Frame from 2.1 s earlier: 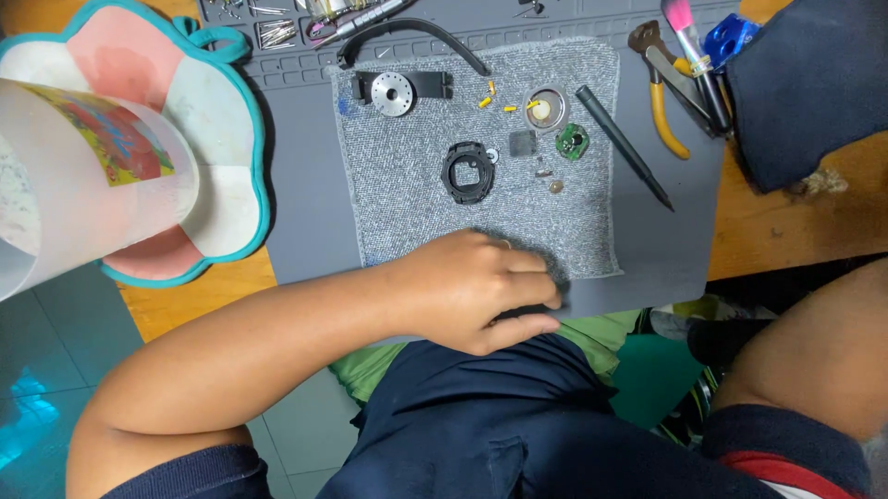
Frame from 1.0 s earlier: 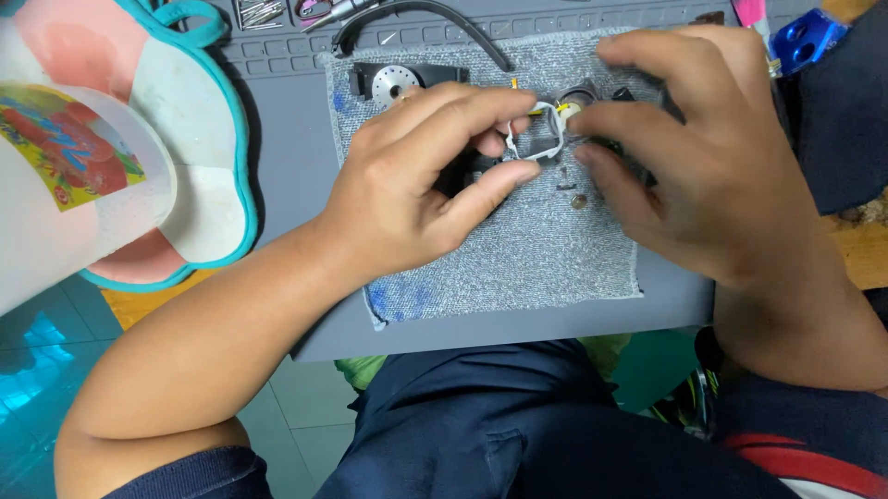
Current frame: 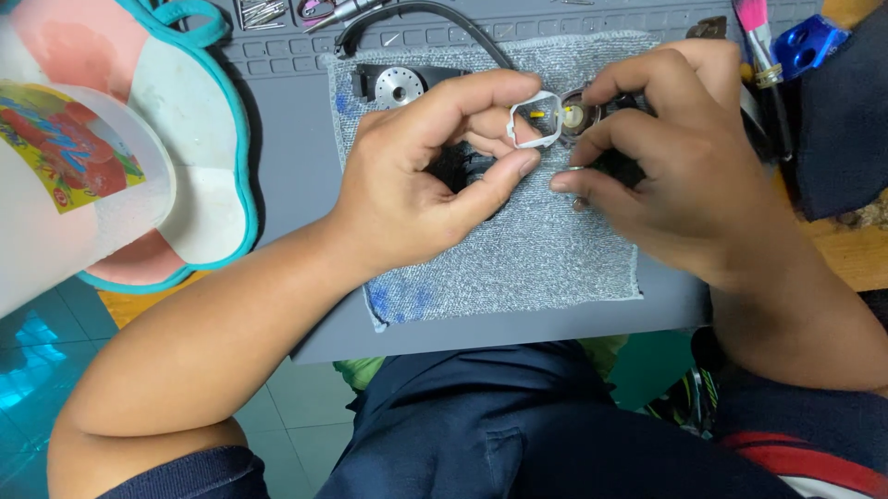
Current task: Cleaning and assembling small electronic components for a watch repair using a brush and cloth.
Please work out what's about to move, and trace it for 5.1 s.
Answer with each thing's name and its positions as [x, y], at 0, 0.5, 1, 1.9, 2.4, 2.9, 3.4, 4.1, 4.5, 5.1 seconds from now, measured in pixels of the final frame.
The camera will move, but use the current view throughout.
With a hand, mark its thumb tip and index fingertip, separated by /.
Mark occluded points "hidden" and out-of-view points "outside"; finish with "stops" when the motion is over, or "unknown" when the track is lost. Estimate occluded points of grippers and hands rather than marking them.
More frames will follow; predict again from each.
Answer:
white plastic display frame: [534, 121] [571, 223] [536, 246] [536, 246] [536, 246] hidden hidden hidden hidden hidden
small square LCD glass: hidden [631, 91] [647, 60] [566, 269] [558, 357] hidden hidden hidden hidden hidden
dark navy cleaning cloth: [844, 125] [844, 125] [844, 125] outside [766, 253] [615, 221] [597, 238] [557, 152] [528, 195] [526, 221]
left hand: [532, 158]/[528, 87] [562, 254]/[577, 216] [564, 294]/[568, 232] [564, 268]/[577, 224] [560, 315]/[557, 292] [574, 305]/[587, 219] [534, 254]/[515, 276] [513, 199]/[536, 145] [516, 191]/[519, 176] [524, 225]/[541, 210]
right hand: [545, 177]/[589, 157] [630, 80]/[664, 94] [671, 50]/[675, 64] [854, 85]/outside [770, 367]/[775, 346] [593, 246]/[619, 186] [631, 203]/[663, 213] [579, 166]/[583, 94] [566, 186]/[557, 134] [576, 184]/[566, 181]

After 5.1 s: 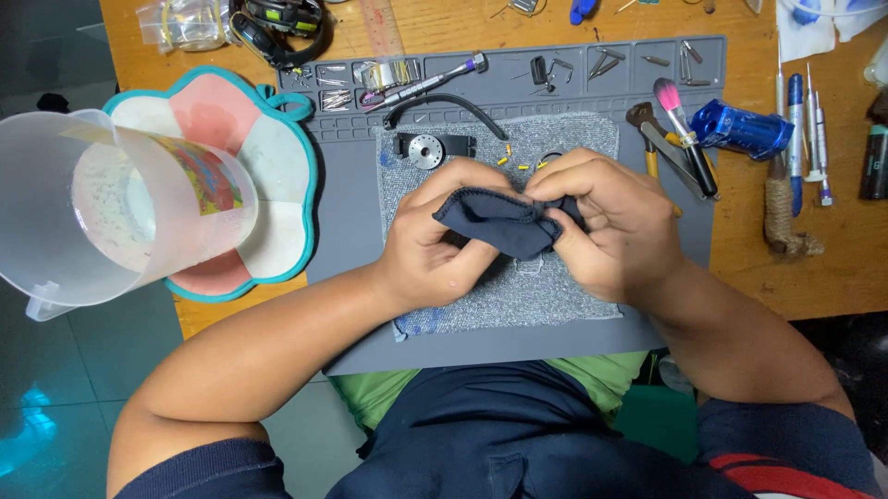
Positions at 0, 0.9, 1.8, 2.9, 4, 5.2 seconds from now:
dark navy cleaning cloth: [509, 222] [503, 221] [495, 221] [524, 240] [570, 254] [556, 238]
left hand: [506, 219]/[517, 209] [513, 221]/[505, 219] [483, 217]/[487, 223] [500, 221]/[512, 208] [477, 211]/[495, 198] [481, 211]/[486, 189]
right hand: [544, 203]/[535, 197] [545, 199]/[538, 208] [531, 212]/[523, 203] [544, 206]/[546, 198] [591, 182]/[570, 210] [561, 206]/[534, 136]

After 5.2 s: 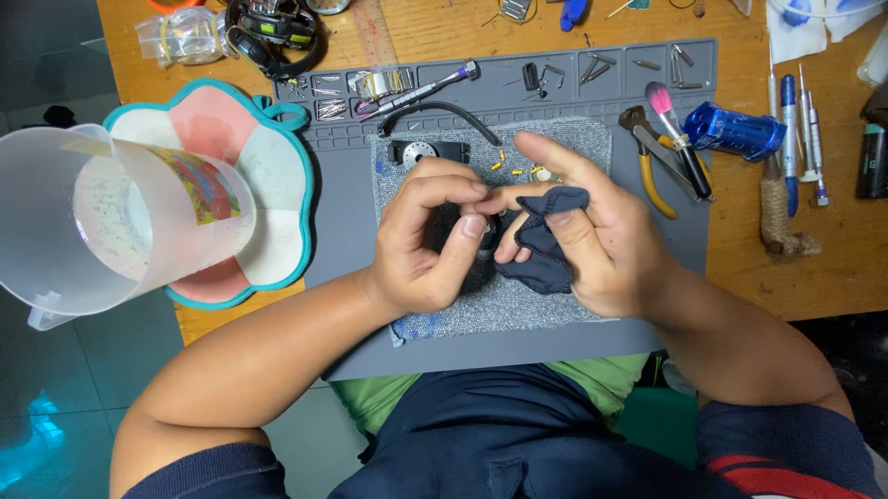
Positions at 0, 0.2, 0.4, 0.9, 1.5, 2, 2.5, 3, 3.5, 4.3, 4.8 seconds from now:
small square LCD glass: hidden hidden hidden hidden hidden [512, 225] [499, 211] [508, 228] [519, 229] [520, 235] [599, 138]
dark navy cleaning cloth: [545, 243] [551, 233] [541, 243] [525, 251] [524, 235] [531, 241] [817, 139] [806, 154] stops
left hand: [472, 216]/[476, 195] [472, 219]/[476, 198] [473, 219]/[477, 200] [446, 239]/[468, 215] [502, 252]/[501, 211] [515, 248]/[509, 199] [504, 233]/[488, 193] [514, 247]/[500, 209] [526, 249]/[517, 216] [531, 250]/[525, 216] [531, 275]/[507, 219]
right hand: [550, 211]/[524, 142] [549, 201]/[516, 181] [561, 196]/[534, 211] [528, 220]/[527, 214] [537, 213]/[554, 217] [540, 210]/[547, 233] [872, 97]/[852, 66] [558, 215]/[529, 190] [532, 233]/[531, 227] [534, 239]/[540, 230] [617, 151]/[620, 144]

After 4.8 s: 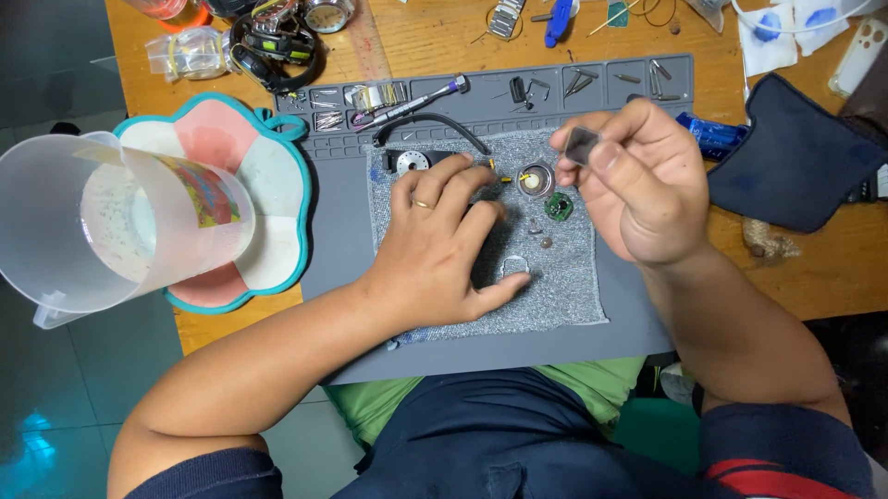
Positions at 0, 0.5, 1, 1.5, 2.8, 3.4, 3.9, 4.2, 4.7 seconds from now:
white plastic display frame: [515, 269] [515, 269] [515, 269] [513, 225] [505, 204] stops
small square LCD glass: [580, 144] [580, 142] [568, 155] [551, 180] [508, 204] [509, 202] [507, 206] stops
left hand: [520, 275]/[495, 221] [510, 291]/[493, 229] [509, 291]/[507, 249] [518, 242]/[504, 211] [502, 229]/[496, 184] stops
right hand: [596, 155]/[600, 150] [593, 150]/[603, 139] [575, 164]/[589, 153] [554, 187]/[563, 173] [511, 223]/[537, 198] [514, 222]/[517, 211] [514, 225]/[524, 214] [509, 224]/[517, 213] [504, 218]/[512, 210]

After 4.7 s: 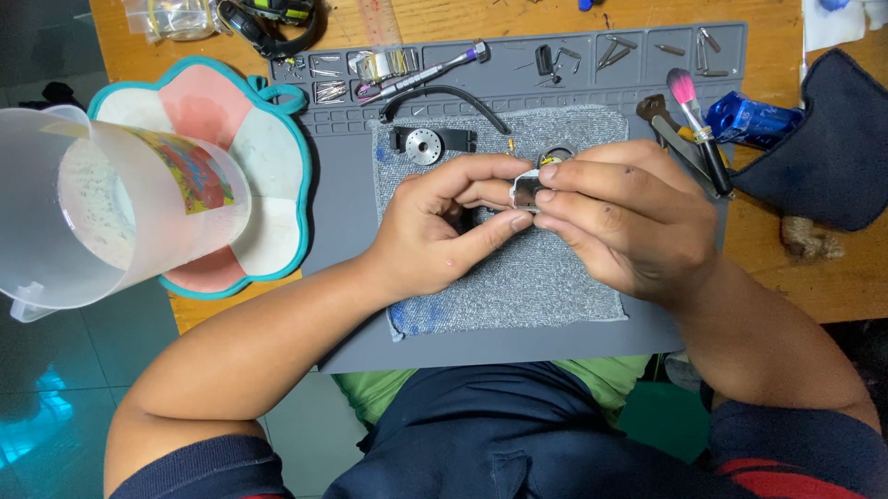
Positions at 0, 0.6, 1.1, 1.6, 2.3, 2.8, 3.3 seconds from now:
white plastic display frame: [529, 191] [538, 194] [541, 204] [541, 207] [541, 206] [528, 235] [525, 239]
small square LCD glass: [529, 193] [538, 196] [538, 204] [539, 207] [541, 206] [528, 235] [525, 239]
left hand: [523, 224]/[523, 167] [532, 225]/[535, 166] [537, 232]/[541, 182] [542, 229]/[535, 190] [545, 228]/[539, 186] [470, 177]/[469, 134] [474, 178]/[477, 138]
right hand: [531, 208]/[542, 200] [548, 205]/[561, 176] [549, 195]/[561, 171] [562, 193]/[571, 157] [551, 218]/[556, 182] [540, 246]/[515, 218] [553, 196]/[551, 177]

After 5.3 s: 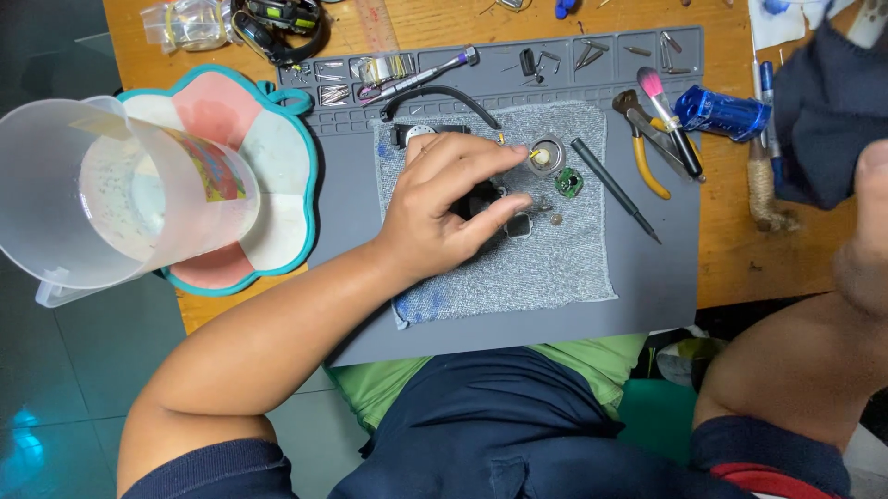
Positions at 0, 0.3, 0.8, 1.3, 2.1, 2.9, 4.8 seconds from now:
dark navy cleaning cloth: hidden [533, 192] [529, 177] [558, 187] [553, 171] [532, 185] hidden
left hand: [527, 202]/[520, 156] [514, 218]/[520, 184] [531, 228]/[523, 160] [492, 228]/[493, 145] [479, 199]/[493, 164] [486, 188]/[516, 178] [497, 179]/[497, 190]

